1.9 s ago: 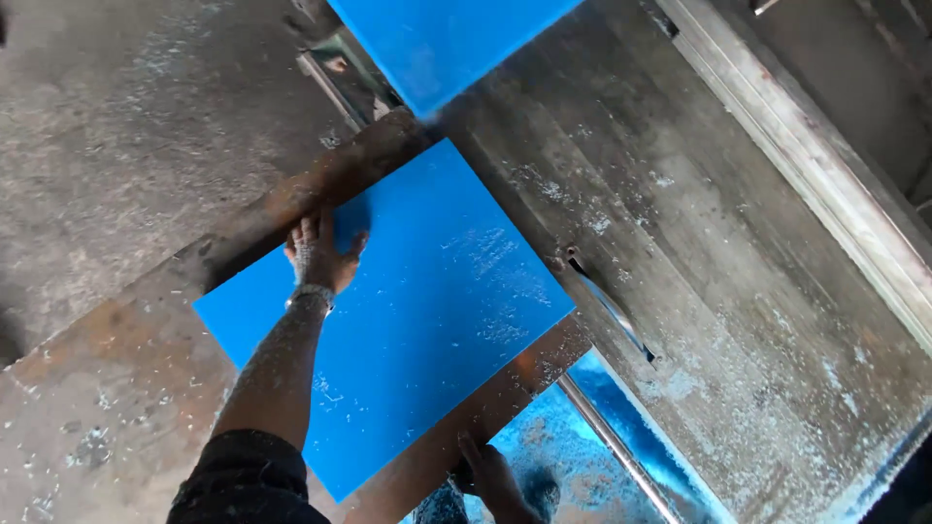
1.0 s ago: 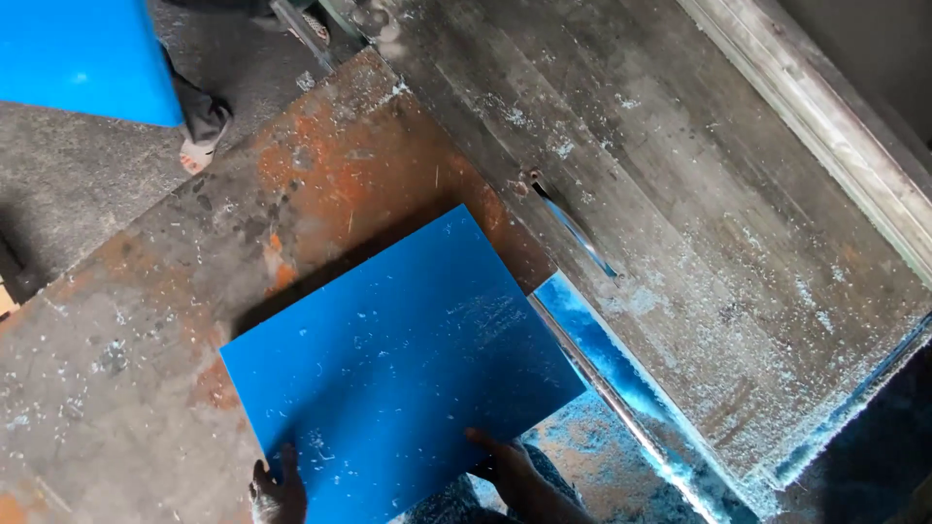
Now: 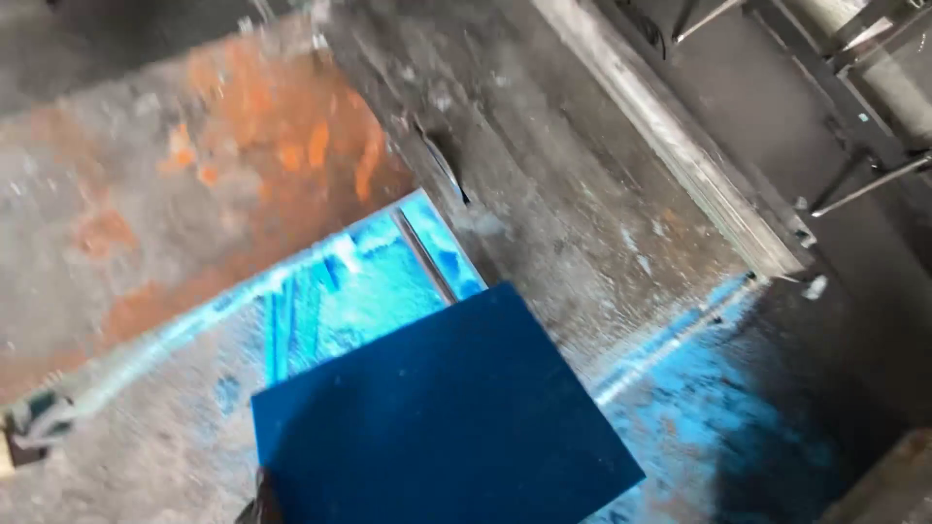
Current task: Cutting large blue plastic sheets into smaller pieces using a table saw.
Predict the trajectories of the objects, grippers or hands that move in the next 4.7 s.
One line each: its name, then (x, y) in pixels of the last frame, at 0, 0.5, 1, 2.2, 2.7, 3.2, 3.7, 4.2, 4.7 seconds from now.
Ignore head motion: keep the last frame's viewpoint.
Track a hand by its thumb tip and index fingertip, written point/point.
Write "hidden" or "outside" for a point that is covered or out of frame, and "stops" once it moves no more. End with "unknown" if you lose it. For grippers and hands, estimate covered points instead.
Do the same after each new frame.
small blue plastic sheet: (494, 368) (604, 387) (589, 342) (598, 300) (601, 290) (591, 286) (564, 300) (574, 287) (572, 285)

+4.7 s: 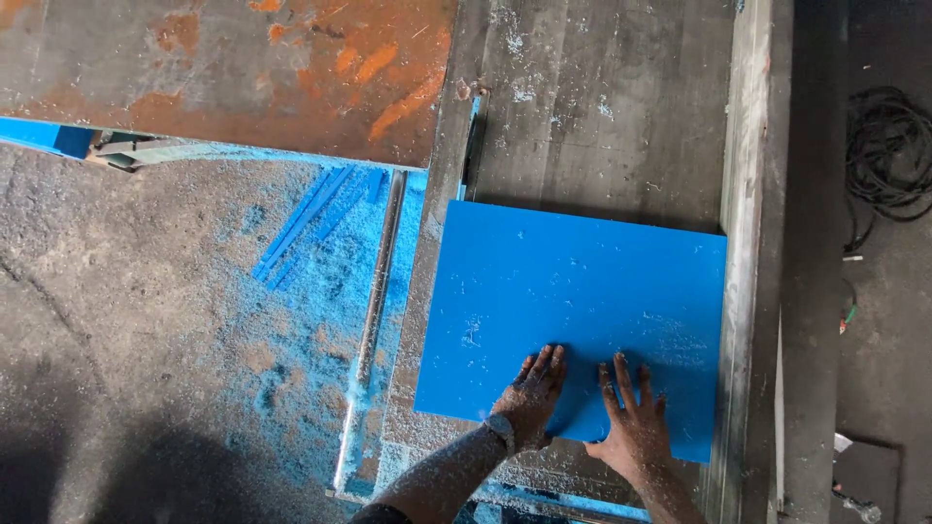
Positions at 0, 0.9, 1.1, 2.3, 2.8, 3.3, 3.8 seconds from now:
small blue plastic sheet: (574, 326) (580, 292) (582, 280) (588, 230) (598, 196) (601, 154) (607, 105)
left hand: (547, 439)/(559, 362) (551, 414)/(560, 331) (557, 401)/(562, 319) (571, 360)/(570, 276) (580, 328)/(577, 246) (584, 293)/(582, 210) (597, 249)/(590, 169)
right hand: (584, 445)/(600, 362) (586, 418)/(602, 335) (584, 405)/(604, 322) (594, 359)/(609, 278) (601, 331)/(616, 250) (606, 295)/(621, 213) (611, 251)/(627, 171)

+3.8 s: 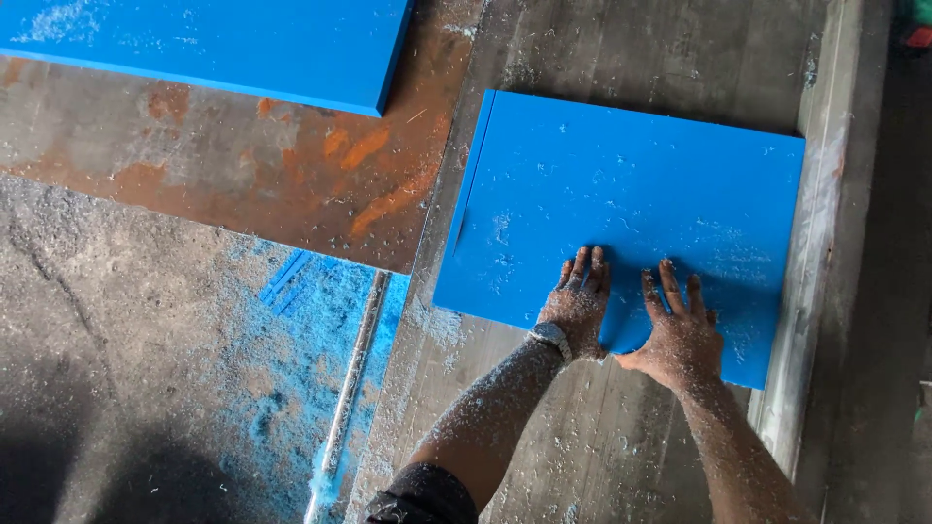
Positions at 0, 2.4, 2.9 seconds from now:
small blue plastic sheet: (623, 233) (621, 44) (621, 44)
rusty metal sliding table: (182, 138) (182, 138) (171, 255)
right hand: (618, 362)/(646, 273) (581, 436)/(608, 408) (449, 379)/(477, 353)

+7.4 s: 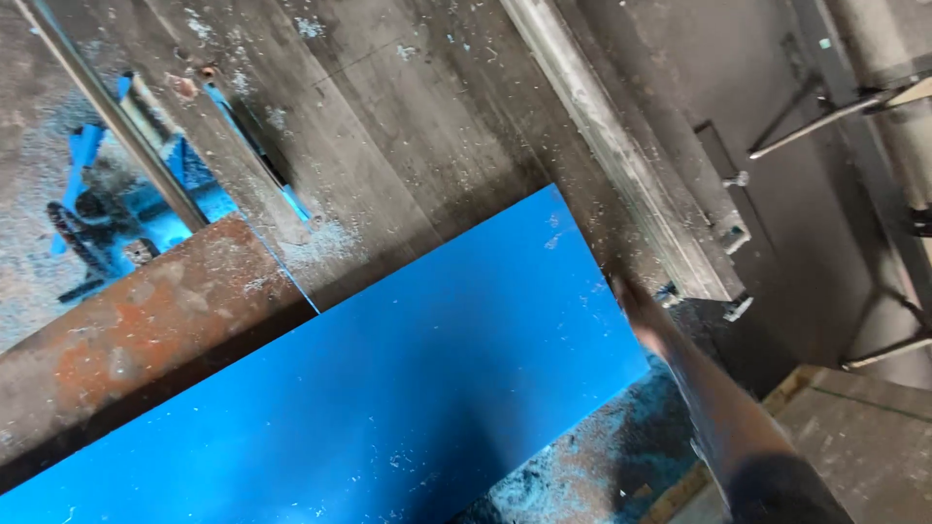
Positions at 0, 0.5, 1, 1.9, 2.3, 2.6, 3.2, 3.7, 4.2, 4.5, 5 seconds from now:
long blue plastic sheet: (357, 400) (338, 403) (361, 383) (398, 334) (388, 335) (394, 326) (394, 326) (351, 357) (297, 363) (325, 342) (347, 334)
right hand: (620, 292)/(615, 291) (601, 391)/(579, 409) (588, 366)/(573, 370) (603, 315)/(579, 350) (585, 308)/(579, 344) (585, 305)/(579, 332) (588, 303)/(578, 327) (577, 298)/(561, 330) (541, 338)/(546, 288) (551, 343)/(525, 271) (551, 337)/(525, 267)

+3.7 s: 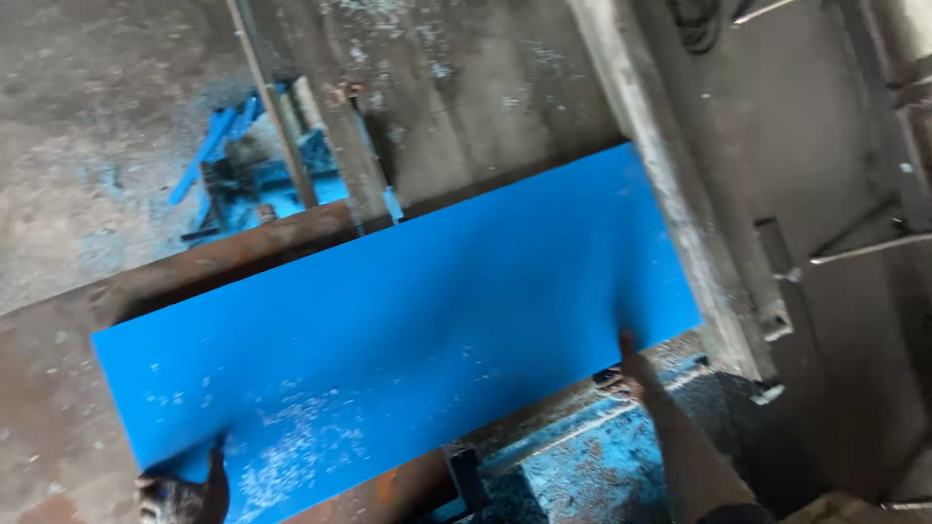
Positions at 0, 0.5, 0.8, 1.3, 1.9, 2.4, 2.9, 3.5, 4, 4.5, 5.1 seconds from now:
long blue plastic sheet: (408, 342) (372, 331) (397, 319) (416, 316) (423, 312) (414, 311) (386, 314) (397, 292) (396, 273) (387, 244) (362, 220)
rusty metal sliding table: (66, 400) (66, 400) (66, 400) (66, 400) (1, 482) outside (72, 397) outside outside outside (17, 336)
left hand: (225, 443)/(148, 475) (379, 453)/(328, 392) (374, 448)/(344, 375) (365, 453)/(322, 383) (351, 457)/(311, 387) (346, 457)/(304, 386) (337, 456)/(296, 379) (328, 446)/(285, 368) (324, 422)/(281, 348) (315, 401)/(269, 324) (300, 374)/(255, 293)
right hand: (627, 332)/(605, 361) (589, 358)/(601, 311) (597, 365)/(584, 292) (597, 360)/(584, 289) (594, 361)/(582, 287) (592, 356)/(579, 280) (583, 350)/(577, 277) (582, 341)/(570, 264) (582, 323)/(569, 248) (577, 298)/(563, 219) (567, 267)/(556, 188)

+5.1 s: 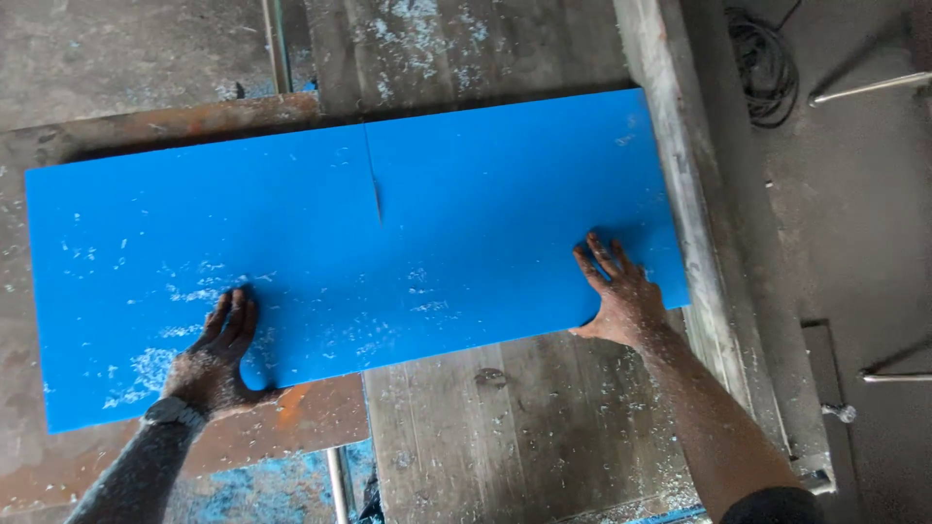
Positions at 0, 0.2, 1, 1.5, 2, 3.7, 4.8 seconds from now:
long blue plastic sheet: (371, 247) (373, 243) (396, 185) (250, 160) (252, 135) (261, 147) (261, 281)
cut blue plastic panel: hidden hidden hidden (532, 119) (542, 90) outside hidden
rusty metal sliding table: (22, 306) (98, 132) outside outside (10, 190) outside outside
left hand: (280, 390)/(254, 301) (276, 380)/(248, 292) (294, 324)/(266, 236) (299, 281)/(271, 193) (290, 259)/(266, 168) (241, 185)/(244, 165) (235, 206)/(222, 158)
right hand: (575, 332)/(578, 249) (572, 324)/(576, 240) (590, 287)/(592, 198) (601, 251)/(607, 163) (614, 183)/(635, 156) unknown

